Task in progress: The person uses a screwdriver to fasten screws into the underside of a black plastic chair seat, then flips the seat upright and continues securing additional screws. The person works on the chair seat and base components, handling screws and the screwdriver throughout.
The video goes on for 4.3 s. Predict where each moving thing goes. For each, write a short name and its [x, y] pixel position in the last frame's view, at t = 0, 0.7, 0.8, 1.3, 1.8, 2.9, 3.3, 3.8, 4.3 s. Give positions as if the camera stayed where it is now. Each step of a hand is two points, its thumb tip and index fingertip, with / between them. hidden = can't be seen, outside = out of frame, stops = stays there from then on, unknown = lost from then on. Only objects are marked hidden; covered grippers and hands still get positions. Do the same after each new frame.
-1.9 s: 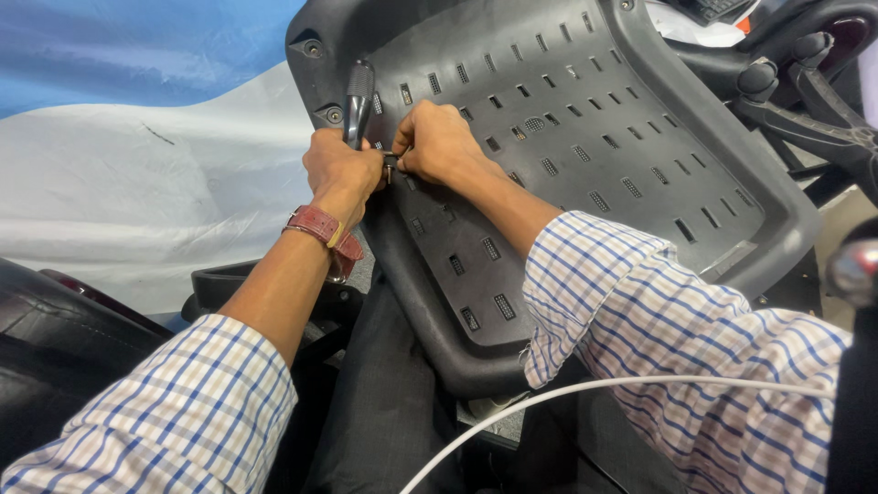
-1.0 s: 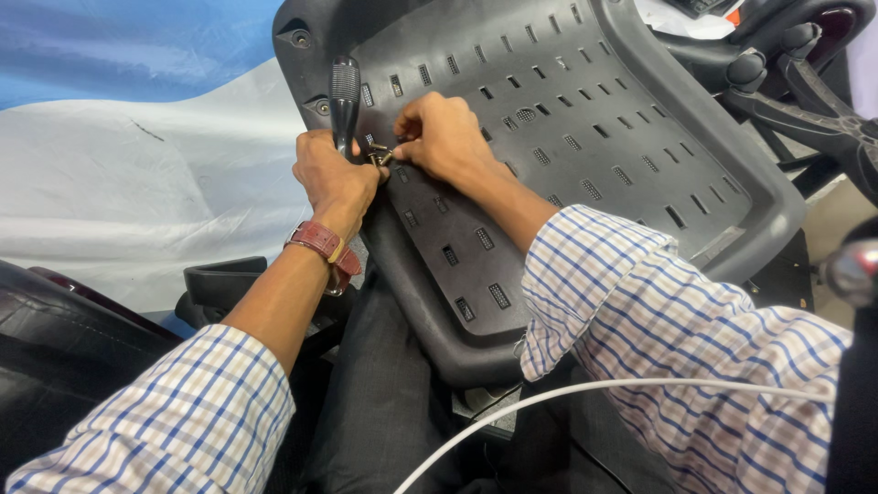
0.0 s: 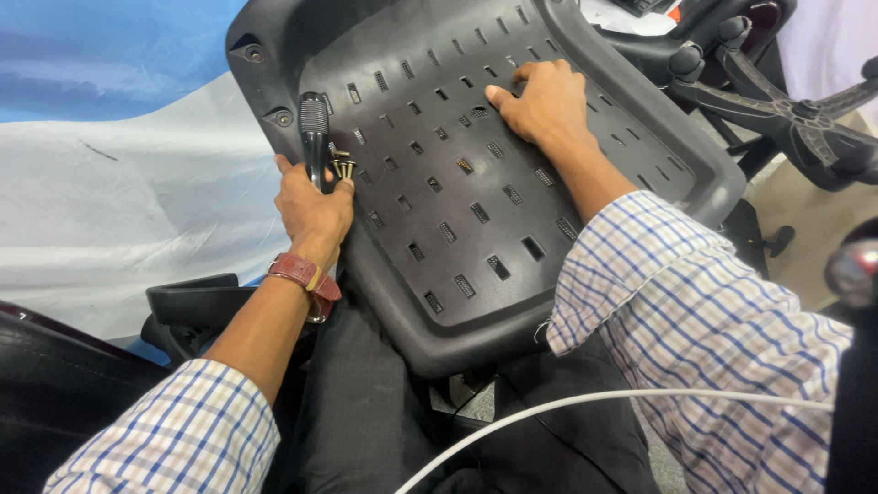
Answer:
black slotted plastic chair shell: [477, 151] [480, 153] [481, 155] [481, 162] [502, 172] [622, 253] [690, 280] [772, 329] outside
black-handled screwdriver: [316, 155] [332, 171] [337, 173] [328, 182] [341, 179] [459, 190] [531, 181] [612, 201] [733, 252]
bunch of short brass screws: [343, 165] [343, 165] [343, 165] [343, 165] [365, 173] [503, 196] [584, 199] [676, 229] [808, 299]
left hand: [349, 187]/[330, 187] [360, 199]/[337, 205] [359, 199]/[341, 204] [355, 203]/[337, 213] [365, 203]/[351, 214] [474, 225]/[452, 232] [540, 221]/[516, 220] [613, 243]/[588, 236] [718, 296]/[692, 282]
right hand: [488, 95]/[517, 79] [536, 108]/[565, 101] [550, 108]/[577, 103] [594, 115]/[607, 112] [623, 134]/[637, 127] [760, 262]/[783, 270] [835, 328]/[859, 339] outside outside

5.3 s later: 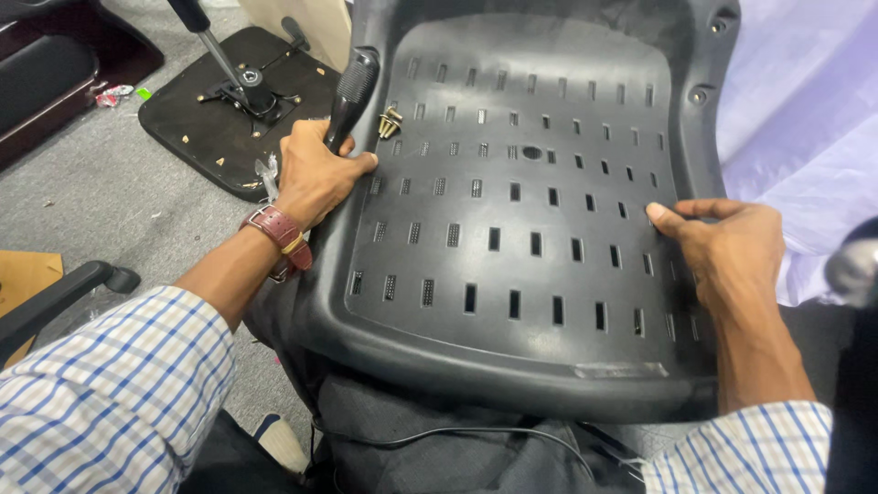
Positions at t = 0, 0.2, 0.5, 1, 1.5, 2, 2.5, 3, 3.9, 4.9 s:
black slotted plastic chair shell: [525, 185] [550, 213] [600, 260] [620, 292] [645, 311] [662, 321] [655, 311] [654, 300] [650, 323] [650, 323]
black-handled screwdriver: [346, 113] [375, 120] [447, 145] [487, 175] [517, 190] [524, 213] [534, 222] [504, 170] [497, 186] [486, 198]
bunch of short brass screws: [391, 122] [418, 137] [482, 170] [512, 198] [535, 208] [532, 218] [532, 218] [532, 218] [529, 219] [537, 218]
left hand: [370, 160]/[336, 164] [393, 169]/[360, 170] [453, 196]/[423, 191] [480, 216]/[462, 210] [508, 230]/[483, 222] [510, 244]/[493, 244] [512, 242]/[506, 225] [495, 205]/[487, 171] [487, 226]/[477, 193] [480, 245]/[489, 222]
right hand: [652, 212]/[681, 211] [671, 251]/[699, 257] [714, 324]/[740, 330] [732, 342]/[764, 348] [713, 309]/[729, 310] [670, 293]/[698, 285] [611, 262]/[635, 247] [562, 231]/[588, 209] [521, 225]/[531, 203] [530, 226]/[542, 198]

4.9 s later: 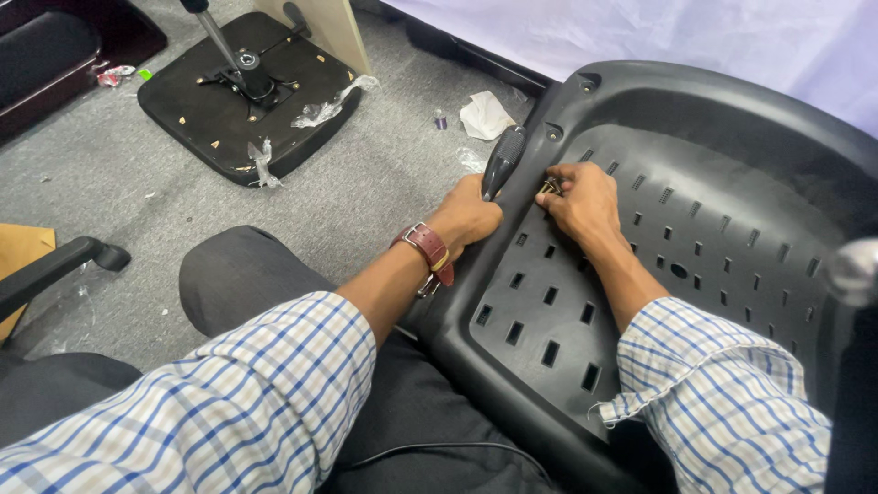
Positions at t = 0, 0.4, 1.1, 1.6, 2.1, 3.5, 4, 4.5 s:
black-handled screwdriver: [499, 167] [472, 167] [291, 176] [31, 232] outside outside outside outside
black wheeled office chair: [34, 281] [34, 281] [34, 281] [34, 281] [34, 281] outside outside outside
bunch of short brass screws: [550, 187] [550, 188] [524, 236] [524, 236] hidden hidden hidden hidden
left hand: [493, 213]/[501, 192] [466, 215]/[470, 201] [323, 211]/[320, 196] [90, 243]/[102, 237] outside outside outside outside
right hand: [541, 198]/[553, 170] [536, 194]/[548, 162] [302, 186]/[299, 167] [8, 220]/[64, 228] outside outside outside outside

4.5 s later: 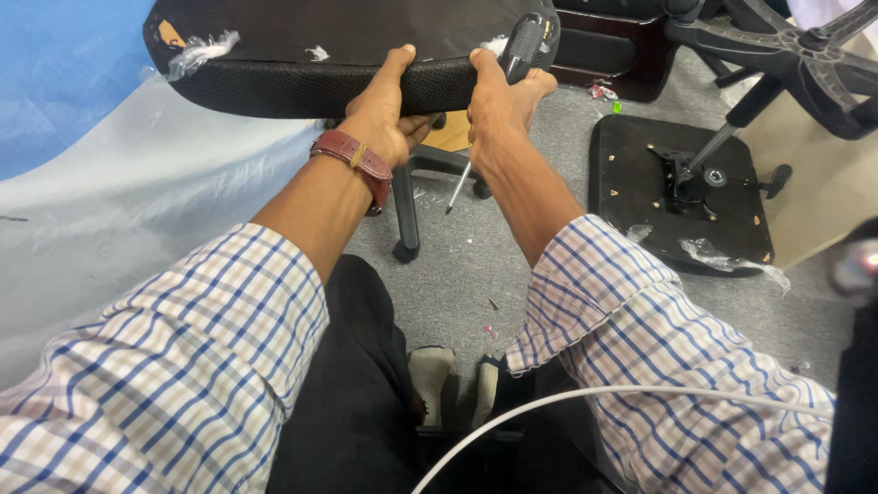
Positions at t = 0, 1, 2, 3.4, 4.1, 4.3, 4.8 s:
black-handled screwdriver: [514, 66] [592, 133] [608, 96] [517, 82] [606, 111] [610, 97] [567, 88]
black padded chair seat with metal mechanism: [350, 41] [414, 52] [447, 56] [443, 33] [469, 66] [471, 72] [457, 75]
black wheeled office chair: [405, 162] [444, 193] [474, 199] [423, 202] [458, 250] [449, 244] [442, 236]
left hand: [411, 50]/[412, 83] [415, 97]/[414, 150] [464, 118]/[453, 175] [435, 100]/[410, 57] [535, 151]/[485, 132] [498, 102]/[482, 110] [429, 91]/[400, 46]
right hand: [476, 56]/[520, 70] [563, 93]/[589, 132] [558, 96]/[623, 97] [475, 106]/[536, 79] [580, 146]/[601, 106] [589, 132]/[608, 101] [537, 117]/[558, 94]

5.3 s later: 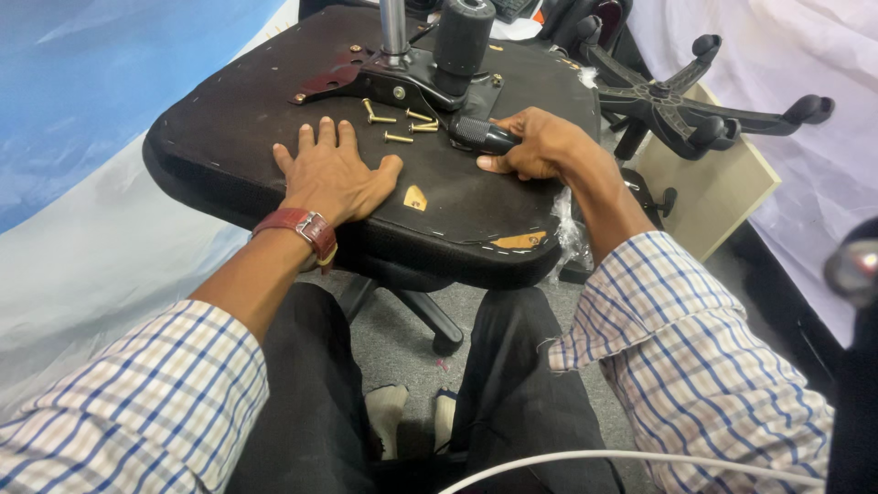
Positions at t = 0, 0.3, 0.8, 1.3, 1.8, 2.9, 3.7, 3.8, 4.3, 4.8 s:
black-handled screwdriver: [497, 139] [515, 137] [512, 114] [477, 109] [493, 126] [509, 106] stops
black padded chair seat with metal mechanism: [384, 133] [389, 125] [390, 114] [389, 115] [387, 114] [393, 122] stops
brass screw: [383, 121] [383, 121] [383, 121] [383, 121] [383, 121] [372, 108] [426, 102] [463, 99] [633, 149] [766, 233]
left hand: [392, 165]/[340, 124] [415, 174]/[351, 132] [426, 159]/[374, 146] [428, 157]/[372, 135] [427, 154]/[363, 121] [385, 132]/[371, 137] [421, 120]/[423, 114] [453, 119]/[454, 110] [581, 164]/[592, 151] [700, 248]/[715, 233]
right hand: [479, 168]/[482, 137] [503, 170]/[503, 134] [500, 143]/[499, 101] [454, 141]/[465, 99] [508, 139]/[471, 117] [393, 113]/[395, 95] [428, 123]/[434, 112] [455, 122]/[461, 110] [589, 162]/[593, 155] [716, 242]/[718, 237]

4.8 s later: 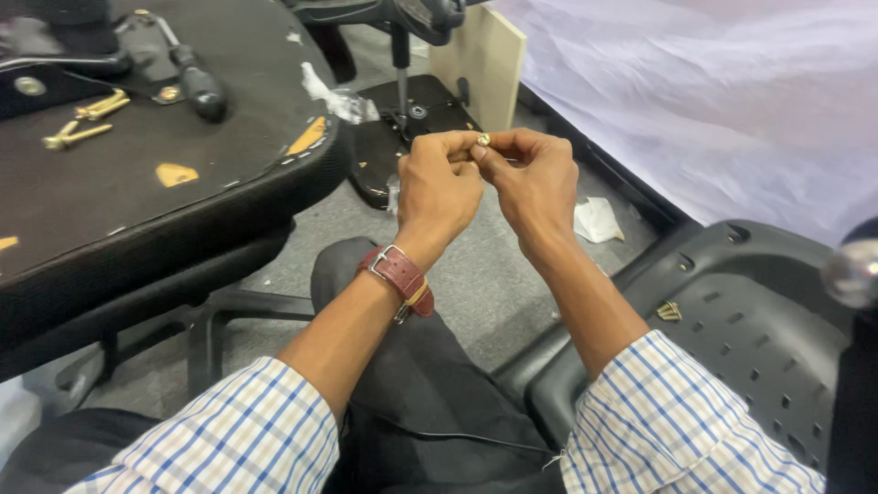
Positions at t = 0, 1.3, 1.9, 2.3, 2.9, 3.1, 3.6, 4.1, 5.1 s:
brass screw: [483, 140] [629, 292] [639, 290] [630, 293] [583, 252] [548, 226] [424, 146] [229, 91] [19, 145]
left hand: [470, 159]/[478, 138] [622, 296]/[609, 269] [624, 310]/[619, 283] [613, 307]/[616, 280] [568, 278]/[589, 239] [533, 260]/[551, 217] [424, 201]/[431, 142] [241, 164]/[237, 82] [8, 162]/[30, 147]
right hand: [480, 149]/[481, 142] [629, 297]/[630, 298] [643, 288]/[638, 288] [646, 282]/[639, 281] [591, 240]/[588, 234] [554, 218]/[551, 213] [435, 139]/[428, 136] [253, 76]/[249, 69] [37, 141]/[60, 131]

